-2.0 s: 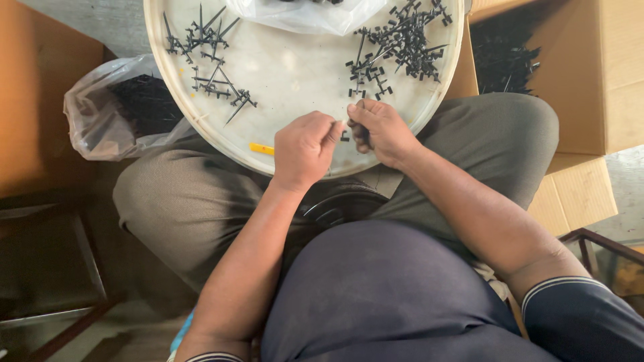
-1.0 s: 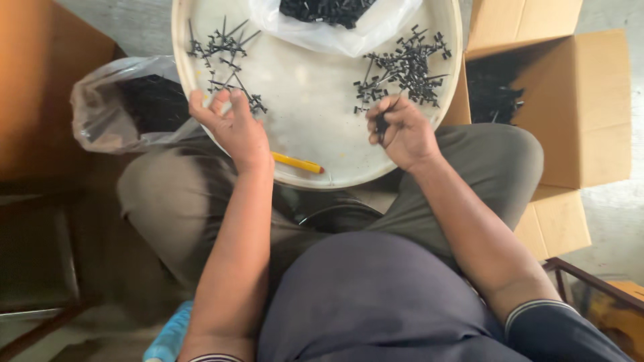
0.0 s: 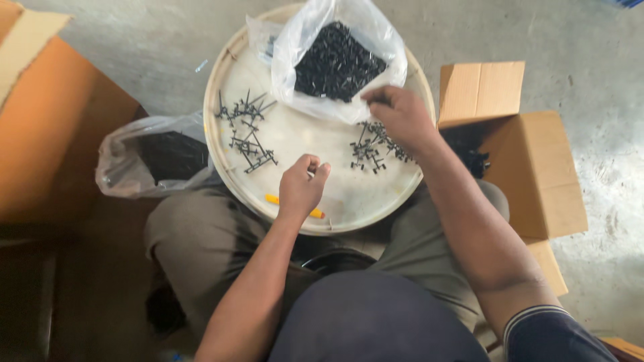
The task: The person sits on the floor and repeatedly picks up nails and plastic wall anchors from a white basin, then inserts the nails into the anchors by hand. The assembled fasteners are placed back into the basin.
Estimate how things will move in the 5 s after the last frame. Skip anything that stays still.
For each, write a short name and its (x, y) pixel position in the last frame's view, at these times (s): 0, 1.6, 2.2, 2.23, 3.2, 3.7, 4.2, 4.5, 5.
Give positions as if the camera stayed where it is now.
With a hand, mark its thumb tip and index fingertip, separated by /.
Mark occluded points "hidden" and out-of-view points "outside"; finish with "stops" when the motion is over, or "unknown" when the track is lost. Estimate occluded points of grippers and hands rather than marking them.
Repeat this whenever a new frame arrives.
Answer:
black plastic spike with cross head: (357, 161) (346, 172) (350, 188) (350, 188) (330, 185) (353, 198) (335, 194) (287, 167) (311, 132)
handful of small black plastic caps: (380, 99) hidden hidden hidden (361, 192) (363, 190) (365, 188) (366, 187) hidden
left hand: (328, 166)/(319, 164) (337, 182)/(333, 182) (345, 194)/(340, 191) (344, 195)/(340, 192) (323, 171)/(318, 190) (351, 193)/(338, 197) (328, 183)/(319, 194) (273, 157)/(271, 162) (325, 180)/(319, 173)
right hand: (373, 114)/(368, 104) (383, 162)/(379, 161) (350, 168)/(353, 179) (353, 164)/(353, 178) (362, 176)/(355, 175) (348, 173)/(350, 186) (337, 196)/(342, 198) (369, 171)/(369, 172) (368, 159)/(375, 157)

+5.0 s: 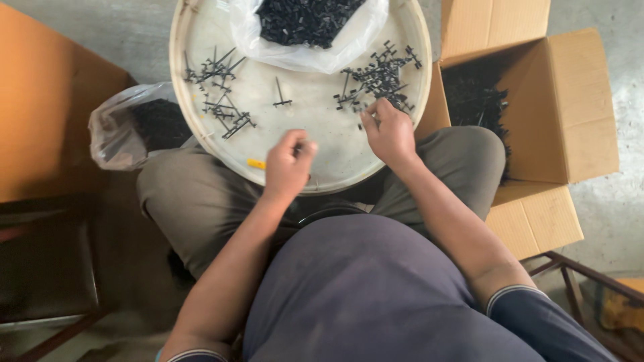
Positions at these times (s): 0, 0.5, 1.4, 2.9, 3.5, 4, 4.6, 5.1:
black plastic spike with cross head: (362, 117) (328, 162) (329, 152) (319, 152) (341, 160) hidden hidden hidden
handful of small black plastic caps: hidden hidden (351, 155) (361, 164) hidden hidden hidden hidden
left hand: (313, 145)/(307, 137) (325, 151)/(319, 151) (326, 148)/(318, 150) (310, 131)/(311, 150) (339, 149)/(335, 155) (341, 171)/(335, 170) (329, 157)/(322, 159) (276, 134)/(284, 140)
right hand: (361, 117)/(369, 115) (331, 138)/(337, 139) (348, 134)/(345, 144) (349, 147)/(352, 148) (344, 149)/(346, 153) (354, 133)/(355, 147) (335, 148)/(333, 152) (325, 166)/(335, 168)

